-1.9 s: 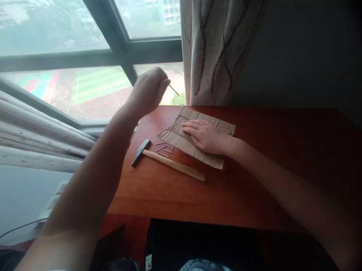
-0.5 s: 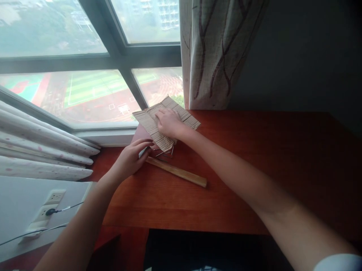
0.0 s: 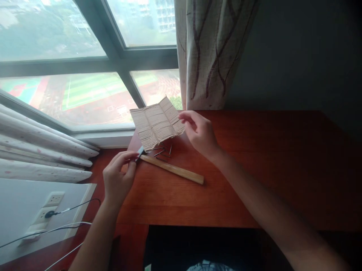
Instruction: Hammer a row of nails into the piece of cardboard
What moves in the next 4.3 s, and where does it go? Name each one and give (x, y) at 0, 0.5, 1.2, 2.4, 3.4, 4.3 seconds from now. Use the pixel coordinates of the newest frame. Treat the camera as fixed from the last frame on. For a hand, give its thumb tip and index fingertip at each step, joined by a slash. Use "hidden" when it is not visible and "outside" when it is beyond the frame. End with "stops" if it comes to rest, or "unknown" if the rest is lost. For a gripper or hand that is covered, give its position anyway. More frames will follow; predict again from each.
left hand: (133, 159)/(139, 157) (221, 179)/(221, 179) (210, 167)/(210, 167) (225, 180)/(227, 180) stops
right hand: (186, 123)/(177, 118) (217, 166)/(215, 162) (215, 164)/(213, 160) (215, 170)/(213, 168) stops

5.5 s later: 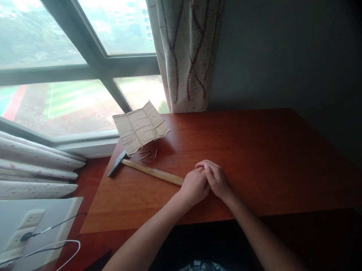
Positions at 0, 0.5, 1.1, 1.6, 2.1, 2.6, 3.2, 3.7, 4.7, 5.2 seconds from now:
creased brown cardboard piece: (141, 127) (141, 127) (141, 127) (141, 127) (141, 127) (141, 127) (141, 127) (142, 127) (202, 167) (202, 167)
wooden-handled hammer: (147, 170) (147, 170) (147, 170) (147, 171) (168, 183) (225, 191) (239, 189) stops
left hand: (208, 180)/(212, 177) (207, 179)/(211, 177) (206, 178)/(212, 180) (120, 160)/(116, 156) (139, 179)/(135, 178) (188, 191)/(186, 182) (130, 160)/(129, 160) (135, 119)/(131, 119) (186, 156)/(180, 148) (175, 148)/(167, 136)

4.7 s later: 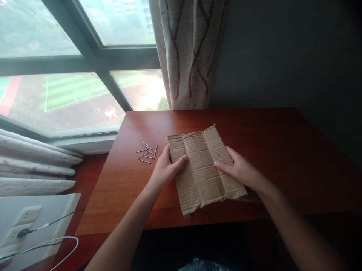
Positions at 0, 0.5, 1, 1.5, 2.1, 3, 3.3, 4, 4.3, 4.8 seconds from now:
creased brown cardboard piece: (204, 169) (204, 169) (204, 169) (204, 169) (205, 168) (208, 191) (206, 172) (205, 170) (206, 171) (203, 168)
left hand: (187, 156)/(180, 148) (175, 148)/(166, 135) (196, 165)/(196, 152) (195, 165)/(195, 152) (182, 156)/(182, 144) (180, 166)/(177, 157) (179, 155)/(176, 148) (177, 158)/(177, 148) (204, 169)/(205, 158) (200, 168)/(203, 157)
right hand: (214, 162)/(213, 152) (218, 149)/(212, 134) (199, 163)/(189, 151) (200, 163)/(191, 150) (223, 153)/(222, 138) (225, 165)/(220, 152) (222, 151)/(217, 139) (220, 150)/(214, 140) (219, 150)/(213, 140) (219, 152)/(211, 145)

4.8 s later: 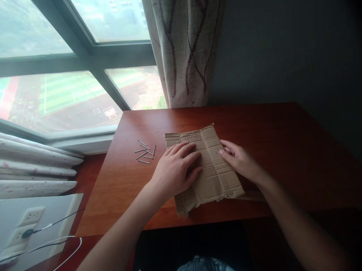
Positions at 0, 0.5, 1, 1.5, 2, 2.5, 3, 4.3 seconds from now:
wooden-handled hammer: (249, 196) (249, 196) (249, 196) (239, 200) (232, 202) (224, 206) (231, 257) (236, 162)
steel nail: (144, 162) (144, 162) (144, 162) (144, 162) (145, 163) (149, 173) (124, 168) (189, 140)
left hand: (199, 168)/(202, 156) (199, 167)/(200, 155) (149, 155)/(150, 154) (140, 163)/(143, 162) (138, 167)/(141, 169) (146, 175)/(144, 172) (128, 155)/(128, 151) (195, 138)/(195, 135)
right hand: (218, 151)/(210, 143) (222, 152)/(214, 143) (236, 152)/(228, 145) (234, 180)/(227, 178) (223, 199)/(214, 186) (226, 208)/(216, 200) (239, 268)/(228, 259) (239, 169)/(228, 162)

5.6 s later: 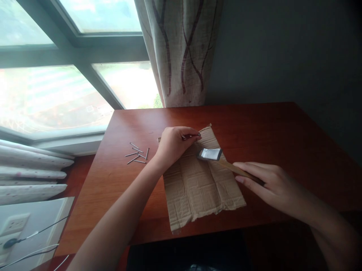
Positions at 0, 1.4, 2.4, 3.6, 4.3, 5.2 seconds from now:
wooden-handled hammer: (236, 170) (245, 154) (237, 139) (239, 140) (245, 137) (238, 138)
left hand: (198, 138)/(199, 137) (194, 139)/(197, 139) (194, 138)/(196, 138) (193, 138)/(196, 139) (191, 161)/(191, 155) (193, 169)/(193, 161)
right hand: (238, 176)/(227, 169) (244, 162)/(242, 166) (234, 144)/(234, 149) (235, 146)/(239, 153) (243, 144)/(252, 155) (236, 146)/(235, 149)

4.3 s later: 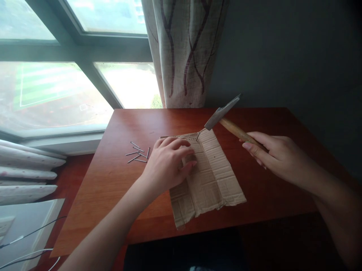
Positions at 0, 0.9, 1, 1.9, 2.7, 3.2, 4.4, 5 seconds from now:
wooden-handled hammer: (245, 137) (238, 138) (235, 141) (233, 143) (230, 145) (243, 154) (244, 178) (239, 178)
steel nail: (148, 154) (148, 154) (148, 154) (148, 154) (148, 154) (148, 154) (150, 147) (192, 134)
left hand: (193, 159)/(193, 154) (195, 167)/(195, 160) (195, 167)/(195, 160) (195, 167)/(196, 160) (196, 167)/(195, 160) (189, 162)/(192, 153) (147, 151)/(148, 154) (192, 136)/(190, 134)
right hand: (243, 144)/(251, 154) (237, 145)/(236, 148) (235, 147)/(233, 149) (231, 148)/(229, 151) (229, 150)/(225, 152) (241, 163)/(239, 164) (249, 184)/(238, 174) (245, 185)/(233, 176)

